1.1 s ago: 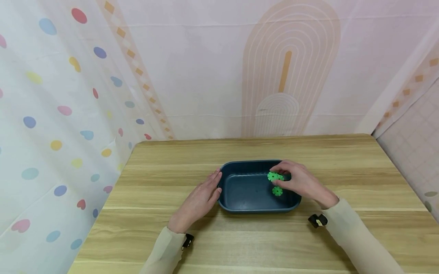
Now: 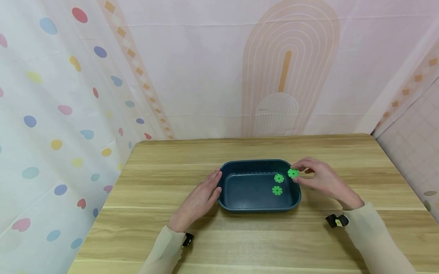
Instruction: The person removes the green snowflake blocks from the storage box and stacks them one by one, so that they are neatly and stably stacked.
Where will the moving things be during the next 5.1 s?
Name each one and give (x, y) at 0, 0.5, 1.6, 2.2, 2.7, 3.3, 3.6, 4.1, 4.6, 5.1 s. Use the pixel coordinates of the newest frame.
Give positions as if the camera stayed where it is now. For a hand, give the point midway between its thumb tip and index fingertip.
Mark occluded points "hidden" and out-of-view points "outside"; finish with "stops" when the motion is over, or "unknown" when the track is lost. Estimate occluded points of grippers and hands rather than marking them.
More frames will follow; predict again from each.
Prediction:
green snowflake block: (293, 174) (303, 174) (317, 178) (317, 180) (317, 181) stops
right hand: (281, 173) (290, 174) (304, 177) (305, 180) stops

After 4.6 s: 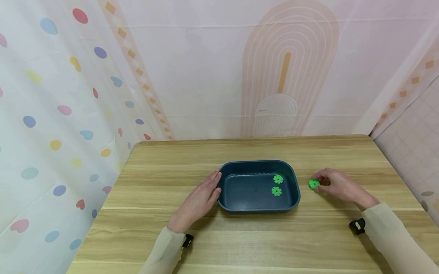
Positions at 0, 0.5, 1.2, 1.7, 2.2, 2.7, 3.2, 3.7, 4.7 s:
green snowflake block: (278, 179) (278, 179) (278, 179) (278, 179) (278, 179) (278, 179) (271, 181) (265, 183) (260, 184)
right hand: (301, 184) (302, 182) (295, 179) (279, 182) (266, 181) (259, 182) (255, 181) (250, 185) (248, 183)

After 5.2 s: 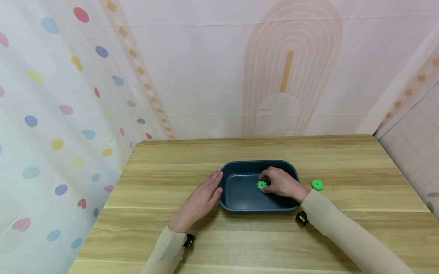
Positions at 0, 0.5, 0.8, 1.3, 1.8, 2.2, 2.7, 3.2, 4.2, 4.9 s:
green snowflake block: hidden (262, 185) (261, 186) (260, 184) (260, 183) (261, 181) (265, 179) (275, 176) (299, 175) (312, 175)

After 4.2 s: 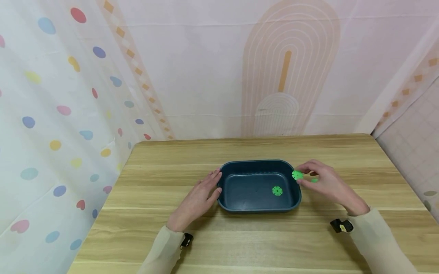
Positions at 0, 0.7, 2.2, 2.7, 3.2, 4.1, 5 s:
green snowflake block: (298, 174) (310, 175) (316, 181) stops
right hand: (285, 175) (297, 175) (304, 181) (303, 182) (303, 183) (303, 183) (295, 175)

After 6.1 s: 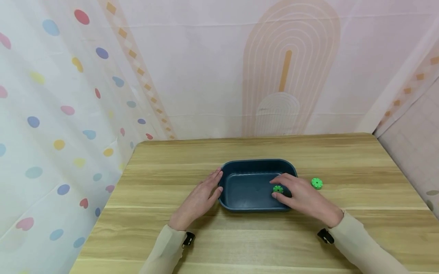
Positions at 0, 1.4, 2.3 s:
green snowflake block: (278, 190) (264, 187) (264, 187)
right hand: (261, 188) (248, 188) (252, 186)

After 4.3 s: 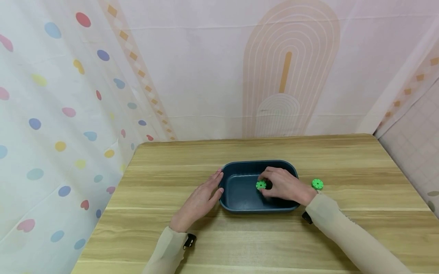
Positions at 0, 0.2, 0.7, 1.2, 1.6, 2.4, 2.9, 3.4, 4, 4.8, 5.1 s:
green snowflake block: (261, 185) (261, 184) (261, 183) (267, 182) (272, 181) (284, 178) (293, 177) (301, 175) (312, 176) (318, 180) (318, 181)
right hand: (249, 185) (249, 185) (250, 184) (254, 184) (260, 182) (271, 180) (280, 178) (289, 175) (299, 176) (306, 181) (306, 182)

